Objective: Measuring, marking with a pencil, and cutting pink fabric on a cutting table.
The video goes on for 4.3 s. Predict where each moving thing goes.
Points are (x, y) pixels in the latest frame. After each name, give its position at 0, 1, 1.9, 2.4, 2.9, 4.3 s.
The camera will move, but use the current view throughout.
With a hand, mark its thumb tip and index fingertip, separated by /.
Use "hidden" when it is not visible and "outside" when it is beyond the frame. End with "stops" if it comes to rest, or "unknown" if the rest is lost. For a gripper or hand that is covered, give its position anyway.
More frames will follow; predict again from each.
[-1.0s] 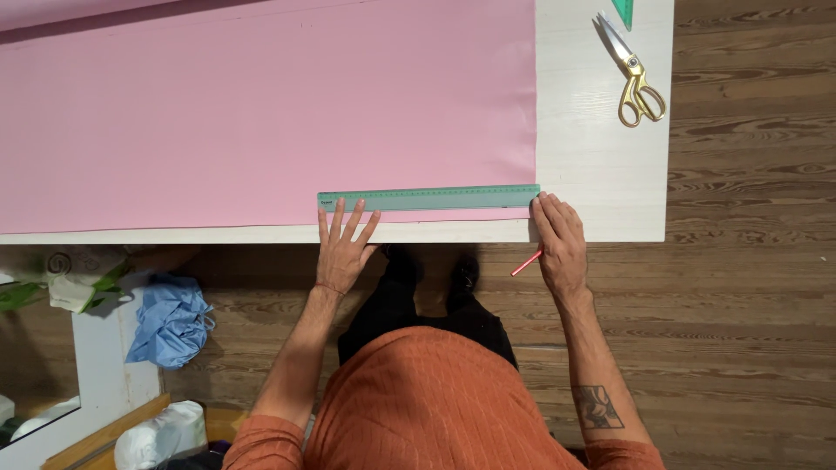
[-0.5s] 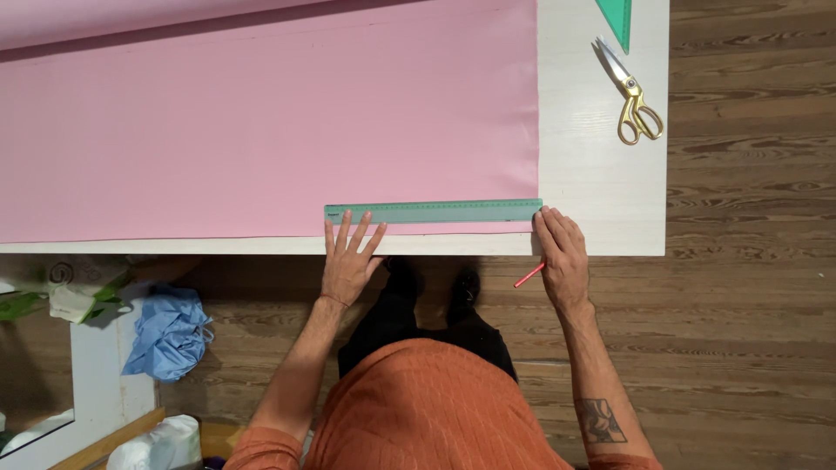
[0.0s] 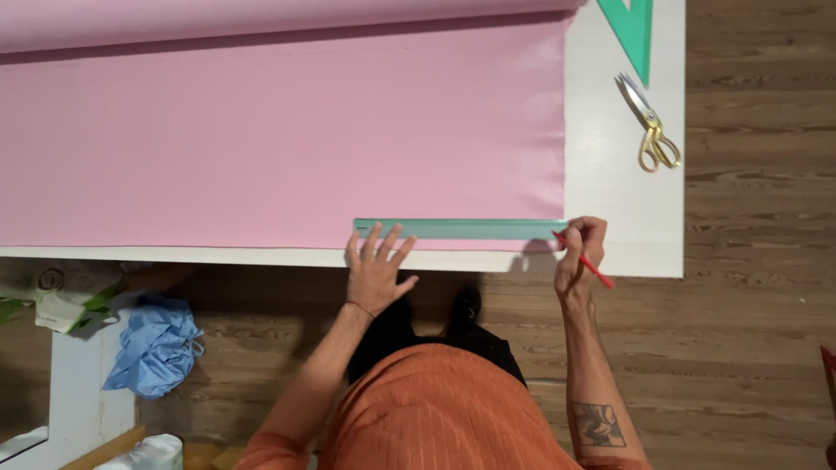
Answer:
red pencil: (585, 261) (392, 202) (420, 173) (424, 171) (422, 172) (398, 203)
right hand: (572, 229)/(571, 228) (364, 207)/(377, 203) (392, 171)/(404, 173) (397, 163)/(412, 169) (395, 165)/(409, 170) (373, 207)/(383, 206)

